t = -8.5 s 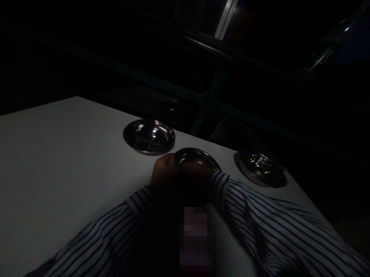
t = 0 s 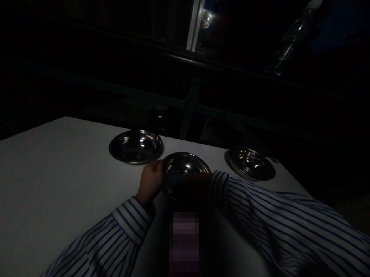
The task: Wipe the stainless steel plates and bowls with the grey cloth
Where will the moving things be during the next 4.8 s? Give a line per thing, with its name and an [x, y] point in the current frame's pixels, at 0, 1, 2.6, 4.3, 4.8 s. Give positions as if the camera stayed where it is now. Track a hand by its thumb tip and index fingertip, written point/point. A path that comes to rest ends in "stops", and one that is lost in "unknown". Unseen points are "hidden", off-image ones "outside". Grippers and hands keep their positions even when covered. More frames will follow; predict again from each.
left hand: [164, 161]/[168, 164] [162, 163]/[167, 166] [162, 163]/[168, 166] [166, 162]/[170, 168] [169, 163]/[172, 171]

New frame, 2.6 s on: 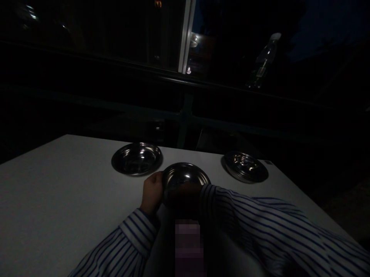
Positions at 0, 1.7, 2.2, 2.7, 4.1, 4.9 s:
grey cloth: hidden hidden [187, 187] [184, 183] [175, 165] [172, 183]

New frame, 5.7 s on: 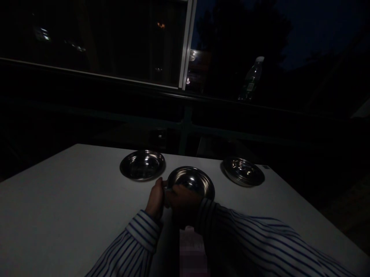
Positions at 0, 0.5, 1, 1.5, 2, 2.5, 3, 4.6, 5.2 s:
grey cloth: [167, 191] [166, 188] [173, 182] [176, 179] [189, 178] [205, 173] hidden [223, 187] [227, 180]
stainless steel bowl: [191, 189] [190, 189] [190, 189] [190, 190] [193, 193] [198, 184] stops
right hand: [168, 200]/[168, 199] [167, 189]/[166, 188] [173, 178]/[172, 178] [178, 176]/[177, 175] [187, 175]/[189, 172] [200, 170]/[203, 171] unknown

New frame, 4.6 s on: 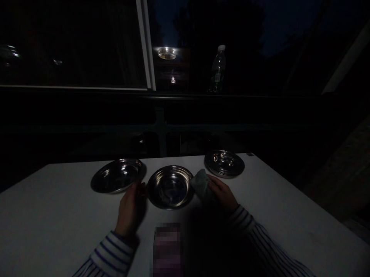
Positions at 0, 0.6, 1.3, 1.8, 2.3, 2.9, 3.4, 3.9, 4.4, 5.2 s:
grey cloth: [201, 185] [198, 178] [203, 170] [200, 168] [207, 168] [215, 181] [203, 175] [215, 166] [205, 169] [197, 176]
right hand: [207, 181]/[202, 176] [202, 181]/[197, 168] [205, 160]/[202, 157] [206, 163]/[199, 161] [231, 147]/[226, 147] [224, 152]/[216, 147] [225, 157]/[220, 145] [220, 150]/[221, 142] [208, 159]/[207, 145] [203, 165]/[197, 160]

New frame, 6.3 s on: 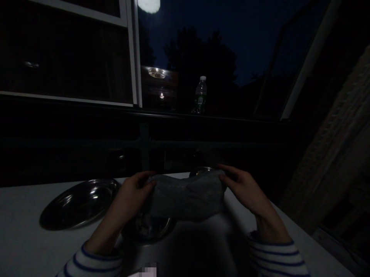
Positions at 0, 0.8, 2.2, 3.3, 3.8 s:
grey cloth: [187, 197] [194, 203] [177, 190] [184, 199] [197, 192]
left hand: [157, 179]/[157, 174] [169, 194]/[169, 185] unknown
right hand: [220, 175]/[215, 166] [223, 163]/[218, 164] [171, 222]/[166, 216] [188, 182]/[183, 169] [202, 174]/[197, 163]

